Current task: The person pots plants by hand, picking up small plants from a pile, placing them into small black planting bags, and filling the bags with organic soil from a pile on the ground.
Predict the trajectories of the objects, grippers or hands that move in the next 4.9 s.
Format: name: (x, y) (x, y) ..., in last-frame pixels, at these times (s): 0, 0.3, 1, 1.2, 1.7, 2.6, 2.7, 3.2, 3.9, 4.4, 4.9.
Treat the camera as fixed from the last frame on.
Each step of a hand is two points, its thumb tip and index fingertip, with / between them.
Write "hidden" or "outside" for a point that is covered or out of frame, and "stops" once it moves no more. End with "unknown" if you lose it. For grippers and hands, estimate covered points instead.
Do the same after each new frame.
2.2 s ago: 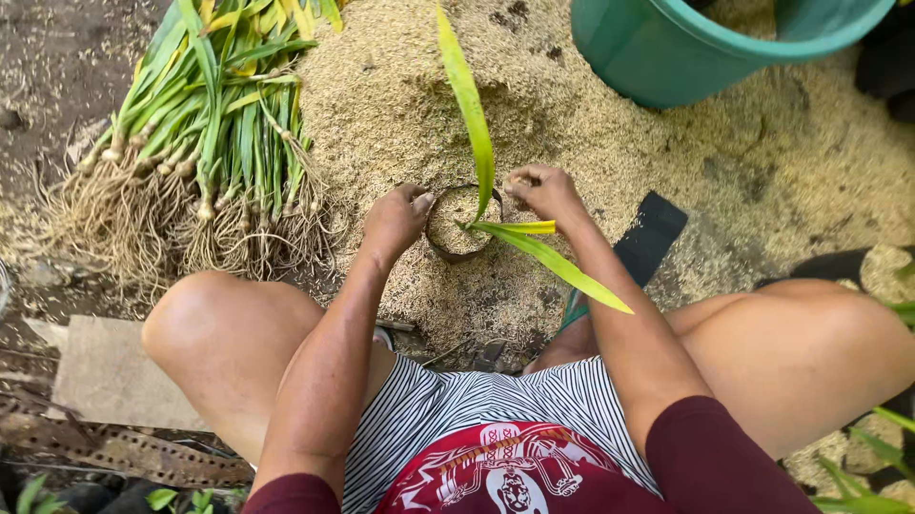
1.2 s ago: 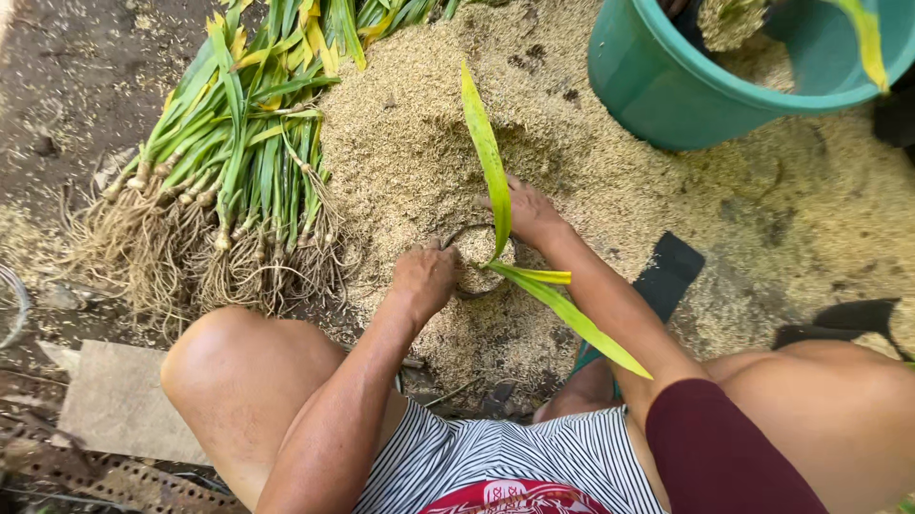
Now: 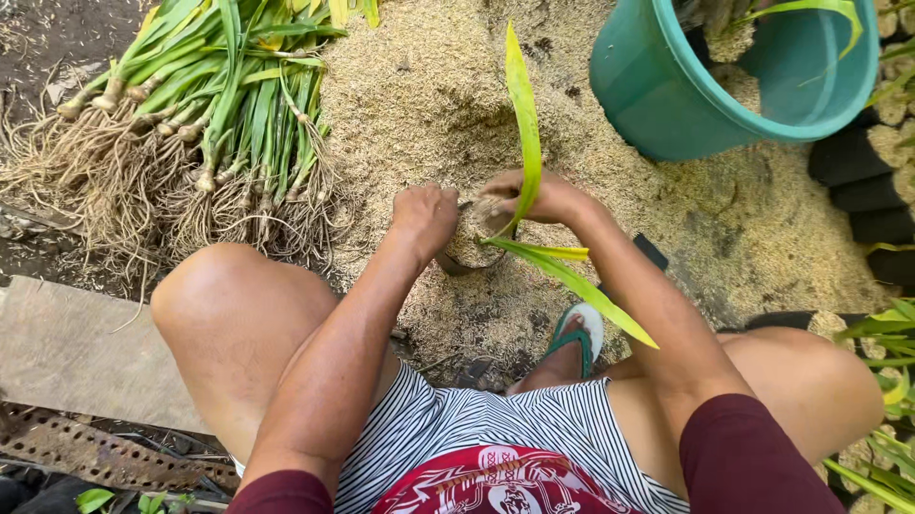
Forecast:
left hand: (447, 208)/(442, 214) (466, 227)/(471, 217) (461, 283)/(465, 254) (473, 296)/(465, 259) (471, 273)/(463, 239) (452, 244)/(479, 218) (459, 245)/(490, 218) (445, 249)/(471, 222) (443, 250)/(469, 220) (445, 275)/(470, 252) (432, 278)/(467, 252)
right hand: (491, 220)/(486, 200) (507, 238)/(493, 224) (510, 270)/(484, 248) (513, 275)/(492, 246) (522, 237)/(487, 218) (520, 249)/(491, 225) (517, 245)/(492, 220) (520, 240)/(494, 222) (530, 258)/(492, 235) (522, 284)/(478, 254) (518, 272)/(479, 251)

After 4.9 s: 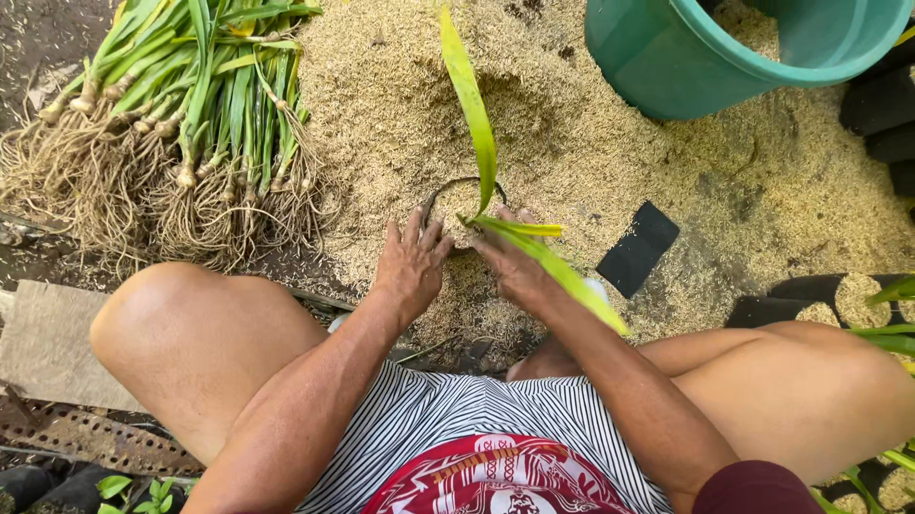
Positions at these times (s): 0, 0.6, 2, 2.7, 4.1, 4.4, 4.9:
left hand: (416, 266)/(452, 238) (433, 260)/(453, 223) (434, 204)/(433, 184) (429, 198)/(447, 187) (430, 231)/(452, 198) (423, 250)/(448, 214) (424, 233)/(445, 211)
right hand: (506, 255)/(460, 236) (499, 216)/(474, 207) (506, 213)/(493, 202) (511, 202)/(499, 196) (514, 232)/(479, 201) (506, 222)/(490, 193) (491, 261)/(498, 240)

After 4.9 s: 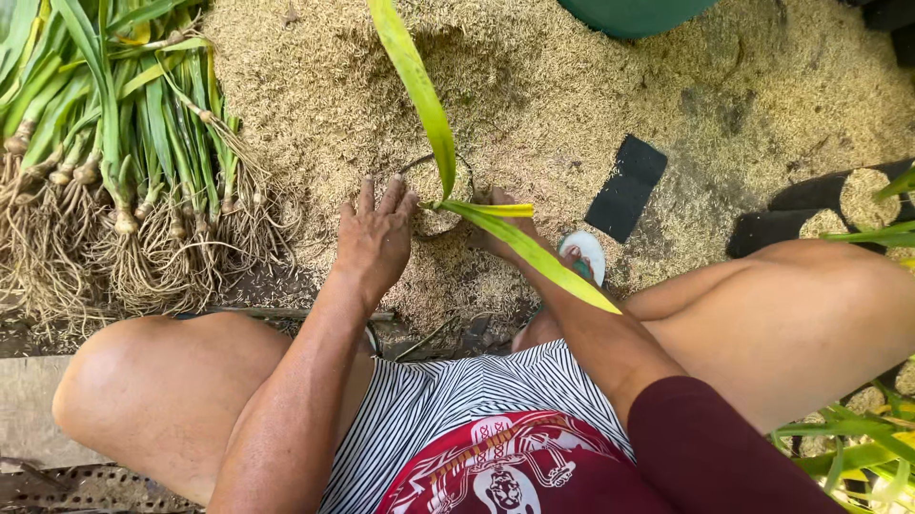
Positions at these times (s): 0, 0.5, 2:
left hand: (393, 228)/(411, 197) (368, 210)/(381, 182) (439, 263)/(418, 212)
right hand: (474, 236)/(477, 211) (477, 207)/(480, 207) (455, 192)/(436, 168)

